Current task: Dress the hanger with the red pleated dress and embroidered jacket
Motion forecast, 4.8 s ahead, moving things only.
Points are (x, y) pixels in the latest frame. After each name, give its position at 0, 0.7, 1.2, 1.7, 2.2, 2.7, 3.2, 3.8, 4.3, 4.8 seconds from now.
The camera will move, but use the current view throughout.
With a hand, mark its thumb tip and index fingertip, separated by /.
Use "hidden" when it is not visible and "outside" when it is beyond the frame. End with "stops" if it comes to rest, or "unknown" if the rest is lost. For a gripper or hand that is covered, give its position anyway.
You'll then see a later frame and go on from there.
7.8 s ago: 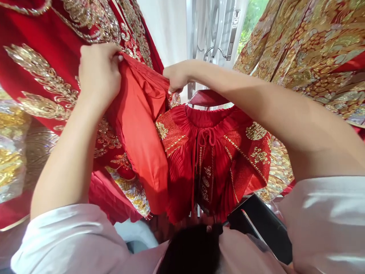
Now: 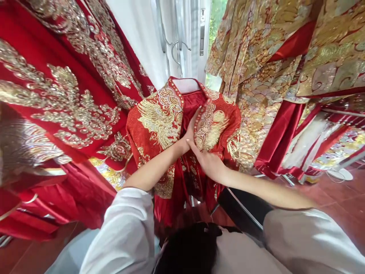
red jacket with gold embroidery: (182, 133) (184, 131) (184, 134) (185, 136) (184, 133) (191, 132) (186, 130) (185, 133) (187, 132) (185, 128)
right hand: (207, 157)/(194, 140) (205, 82)/(205, 87) (217, 111)/(219, 94) (216, 101)/(211, 93) (198, 79)/(204, 91) (234, 93)/(225, 96) (213, 156)/(208, 151) (191, 159)/(189, 153) (195, 184)/(192, 181) (206, 185)/(208, 184)

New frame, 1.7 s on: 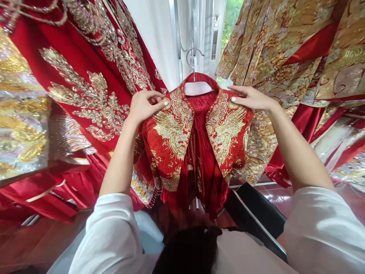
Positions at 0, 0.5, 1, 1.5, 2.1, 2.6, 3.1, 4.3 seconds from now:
left hand: (168, 105)/(166, 100) (160, 99)/(153, 113) (171, 111)/(160, 104) (177, 163)/(177, 157) (196, 167)/(196, 159) (198, 195)/(199, 195) (185, 188)/(183, 191) (198, 193)/(195, 188)
right hand: (228, 103)/(223, 95) (211, 82)/(216, 93) (245, 95)/(236, 99) (222, 157)/(217, 152) (200, 159)/(198, 153) (202, 184)/(199, 180) (213, 186)/(215, 186) (202, 196)/(204, 191)

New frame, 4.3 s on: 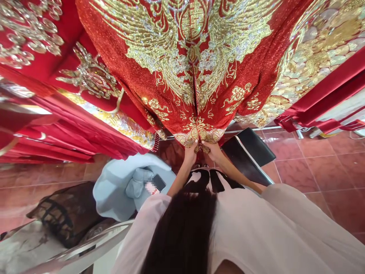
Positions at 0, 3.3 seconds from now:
red jacket with gold embroidery: (194, 61) (198, 51)
right hand: (201, 143)/(204, 138) outside

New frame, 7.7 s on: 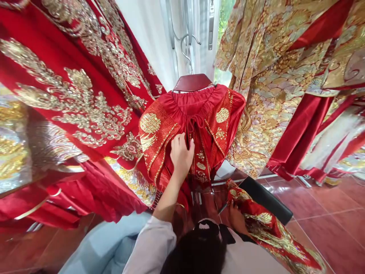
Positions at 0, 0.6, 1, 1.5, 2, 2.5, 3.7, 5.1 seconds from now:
red jacket with gold embroidery: (268, 228) (257, 208) stops
red pleated dress: (191, 137) (195, 140) (197, 147) (199, 143) (199, 143) (199, 140) (196, 145) (202, 174)
left hand: (190, 139)/(185, 134) (192, 177)/(193, 181) (193, 131)/(193, 120) (188, 149)/(190, 146) (187, 152)/(190, 153) (182, 151)/(187, 153) (146, 112)/(143, 113) (156, 150)/(153, 153)
right hand: (232, 211)/(227, 202) (215, 153)/(212, 146) (200, 125)/(197, 119) (207, 158)/(211, 158) (200, 183)/(198, 182) (191, 161)/(193, 169) (235, 99)/(241, 103) (256, 104)/(243, 119)

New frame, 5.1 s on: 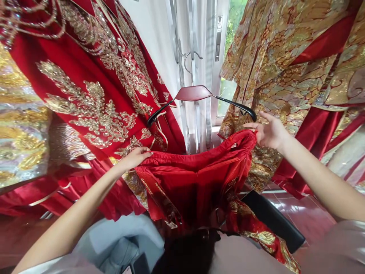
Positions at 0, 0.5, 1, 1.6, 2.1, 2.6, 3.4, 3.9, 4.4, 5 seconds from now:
red pleated dress: (197, 183) (195, 178) (189, 160) (199, 163) (209, 159) (211, 142) (195, 153) (193, 150) (194, 151) (193, 147)
left hand: (155, 154)/(152, 157) (147, 138)/(144, 141) (126, 72)/(132, 66) (204, 109)/(200, 109) (213, 84)/(214, 91) (216, 82)/(211, 85) (175, 99)/(174, 91) (170, 108)/(166, 111) (166, 105)/(164, 116) (164, 98)/(153, 111)
right hand: (256, 115)/(243, 129) (251, 103)/(255, 114) (246, 111)/(248, 118) (244, 108)/(246, 122) (249, 129)/(246, 122) (250, 56)/(236, 51) (226, 140)/(225, 127) (222, 171)/(218, 170) (219, 102)/(216, 101) (215, 100)/(218, 107)

